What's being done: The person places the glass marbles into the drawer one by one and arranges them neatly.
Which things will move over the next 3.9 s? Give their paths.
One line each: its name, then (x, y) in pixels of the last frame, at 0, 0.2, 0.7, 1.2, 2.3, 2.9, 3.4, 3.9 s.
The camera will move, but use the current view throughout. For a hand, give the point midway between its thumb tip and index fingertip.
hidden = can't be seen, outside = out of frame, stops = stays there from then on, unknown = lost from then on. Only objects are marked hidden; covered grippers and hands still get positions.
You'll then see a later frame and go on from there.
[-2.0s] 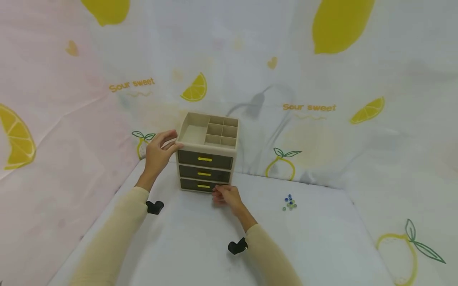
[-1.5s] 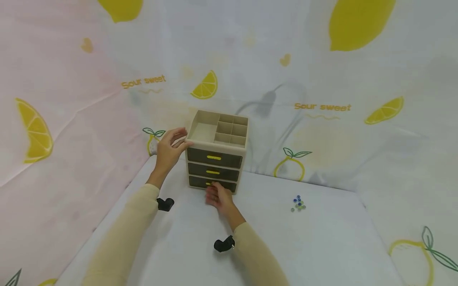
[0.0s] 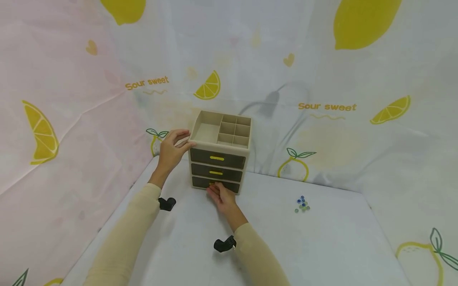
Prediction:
translucent gray drawer with yellow handle: (215, 184) (215, 184) (214, 185) (214, 187) (213, 195) (211, 201) stops
right hand: (211, 183) (210, 183) (210, 185) (209, 189) (206, 201) (203, 209) stops

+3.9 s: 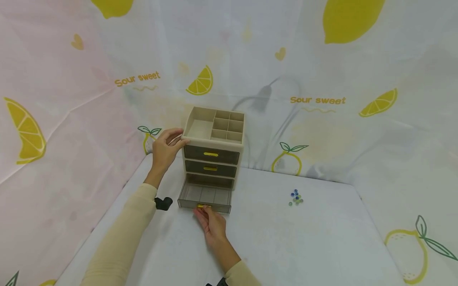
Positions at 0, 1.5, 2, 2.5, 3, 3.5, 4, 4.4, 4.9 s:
blue glass marble: (296, 191) (296, 191) (297, 190) (298, 190) (298, 191) (297, 189) (294, 185) (285, 179) (267, 173)
right hand: (198, 207) (290, 176) (297, 187) (295, 189) (293, 191) (295, 189) (292, 184) (282, 178) (263, 173)

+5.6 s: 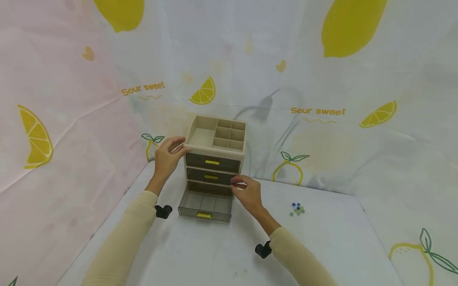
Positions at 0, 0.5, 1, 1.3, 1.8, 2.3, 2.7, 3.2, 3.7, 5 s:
blue glass marble: (232, 186) (205, 196) (192, 200) (189, 202) (187, 204) (186, 205) hidden hidden hidden hidden
right hand: (228, 185) (200, 195) (187, 199) (182, 202) (181, 206) (180, 207) (181, 208) (181, 207) (188, 198) (266, 193)

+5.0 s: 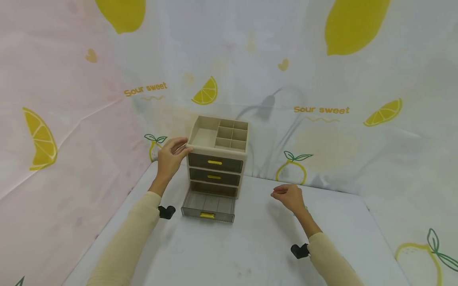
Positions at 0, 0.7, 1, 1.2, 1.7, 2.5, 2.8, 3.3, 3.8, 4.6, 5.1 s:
blue glass marble: (297, 204) (297, 204) (297, 204) (297, 204) (297, 202) (297, 203) (297, 202) (292, 198) (279, 191) (245, 186) (222, 194)
right hand: (269, 193) (293, 197) (294, 200) (294, 201) (293, 203) (294, 203) (294, 203) (289, 197) (276, 189) (241, 185) (219, 194)

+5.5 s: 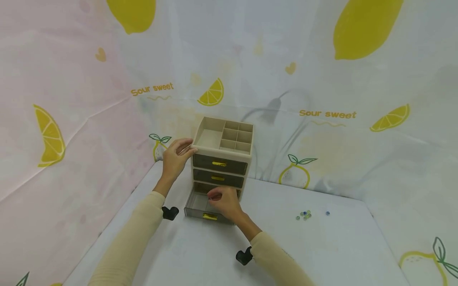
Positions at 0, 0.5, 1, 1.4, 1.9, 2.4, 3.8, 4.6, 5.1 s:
blue glass marble: (209, 199) (201, 203) (195, 204) (194, 206) hidden hidden hidden hidden hidden
right hand: (204, 199) (196, 203) (190, 205) (189, 208) (190, 209) (191, 209) (252, 189) (305, 198) (321, 207)

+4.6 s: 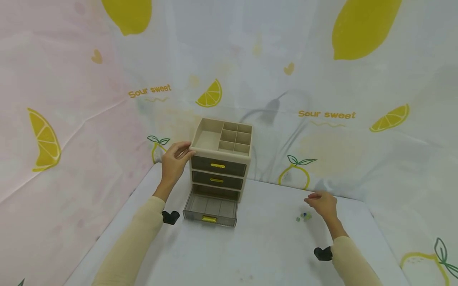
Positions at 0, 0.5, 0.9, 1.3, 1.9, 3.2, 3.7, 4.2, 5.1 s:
blue glass marble: hidden hidden hidden (345, 205) (345, 203) hidden (337, 207) (327, 196) (275, 182)
right hand: (305, 199) (321, 208) (330, 210) (328, 211) (337, 208) (340, 214) (337, 208) (326, 196) (273, 182)

